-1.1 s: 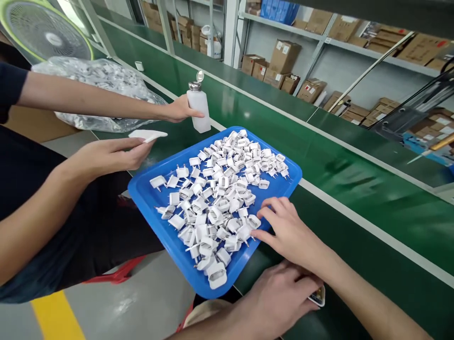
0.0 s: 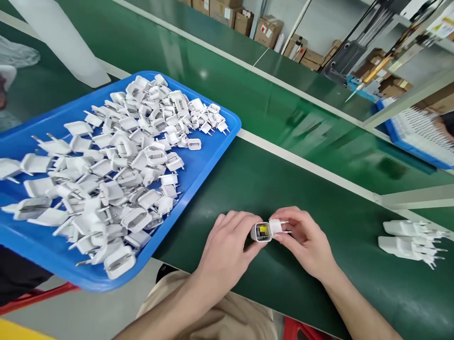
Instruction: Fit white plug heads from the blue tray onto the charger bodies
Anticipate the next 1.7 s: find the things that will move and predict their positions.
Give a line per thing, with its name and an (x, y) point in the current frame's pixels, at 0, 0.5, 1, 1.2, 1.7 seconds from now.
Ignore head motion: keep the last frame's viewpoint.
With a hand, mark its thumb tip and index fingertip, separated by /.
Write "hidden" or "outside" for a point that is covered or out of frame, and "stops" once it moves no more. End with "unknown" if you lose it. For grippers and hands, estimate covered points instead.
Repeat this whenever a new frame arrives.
white two-pin plug head: (277, 227) (275, 223) (265, 232) (264, 233) (262, 233)
right hand: (275, 234)/(275, 221) (278, 230)/(277, 217) (269, 237)/(263, 232) (267, 239)/(261, 231) (264, 234)/(260, 233)

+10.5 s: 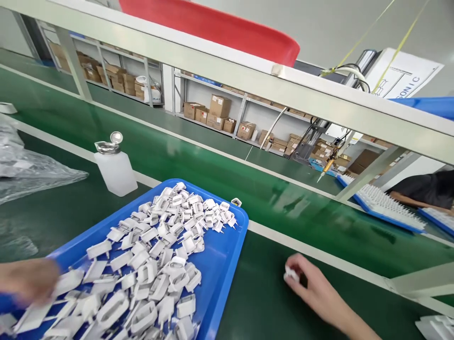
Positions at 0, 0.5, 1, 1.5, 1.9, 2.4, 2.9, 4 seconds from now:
white charger body: (236, 202) (247, 205) (296, 325) outside outside outside outside outside
white two-pin plug head: (291, 275) (293, 283) (295, 292) (356, 332) outside (343, 330) outside outside
right hand: (286, 274)/(287, 274) (243, 205)/(245, 203) (296, 331)/(291, 314) (357, 333)/(346, 310) outside (347, 323)/(333, 321) (342, 335)/(333, 336) outside

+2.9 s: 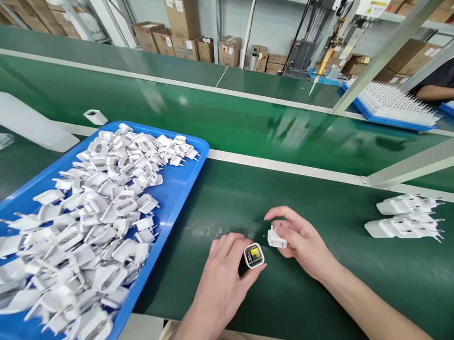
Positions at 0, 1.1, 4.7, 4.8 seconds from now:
white two-pin plug head: (277, 238) (257, 262) hidden hidden
white charger body: (95, 116) (95, 116) (155, 153) (106, 218)
left hand: (256, 262)/(255, 253) (260, 262)/(257, 256) (248, 275)/(243, 247) (245, 277)/(226, 230)
right hand: (272, 224)/(268, 226) (258, 260)/(255, 259) (210, 154)/(217, 146) (217, 196)/(223, 185)

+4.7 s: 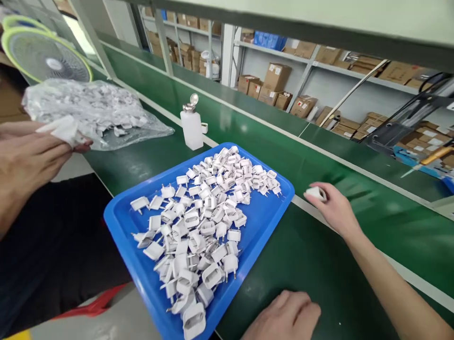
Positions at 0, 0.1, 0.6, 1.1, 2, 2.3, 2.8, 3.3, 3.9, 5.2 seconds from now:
white charger body: (316, 195) (310, 238) (298, 299) (322, 316) (356, 320) (354, 323) (350, 317) (357, 329) (355, 323) (345, 319)
white two-pin plug head: hidden hidden hidden (262, 220) (344, 314) outside outside (387, 327) (388, 316) (354, 322)
left hand: outside/(317, 312) outside/(304, 280) outside/(314, 291) (302, 332)/(316, 305) (331, 319)/(338, 307) (328, 322)/(334, 314) (328, 313)/(333, 305) (334, 325)/(341, 319) (338, 326)/(343, 318) (342, 330)/(345, 320)
right hand: (304, 196)/(307, 190) (302, 238)/(305, 229) (253, 225)/(252, 214) (272, 224)/(274, 231) (362, 326)/(341, 296) (351, 324)/(340, 310) outside outside/(374, 315) (379, 303)/(362, 298) (354, 330)/(341, 320)

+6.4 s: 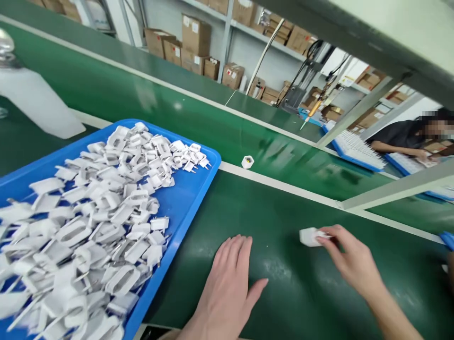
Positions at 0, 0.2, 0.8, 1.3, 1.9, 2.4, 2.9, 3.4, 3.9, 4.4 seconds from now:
white charger body: (309, 237) (374, 243) (387, 251) hidden hidden hidden hidden hidden hidden hidden
white two-pin plug head: (321, 236) (386, 244) (402, 252) hidden hidden hidden hidden hidden hidden hidden
white charger body: (248, 162) (248, 162) (264, 165) (216, 279) (210, 282) (245, 256) (242, 258) (237, 260) stops
white two-pin plug head: hidden hidden hidden hidden (193, 207) (260, 250) (258, 258) (248, 265) (247, 265) (261, 259)
left hand: (261, 275)/(255, 240) (250, 289)/(250, 258) (237, 282)/(243, 266) (233, 282)/(240, 244) (228, 281)/(226, 267) (252, 270)/(250, 252) (247, 265)/(247, 257) stops
right hand: (320, 238)/(319, 236) (377, 236)/(382, 244) (261, 164)/(268, 161) (238, 251)/(231, 214) (196, 210)/(186, 212) (257, 254)/(256, 247) (258, 262)/(254, 253) (250, 268)/(246, 265) (251, 268)/(242, 263) (264, 263)/(259, 259)

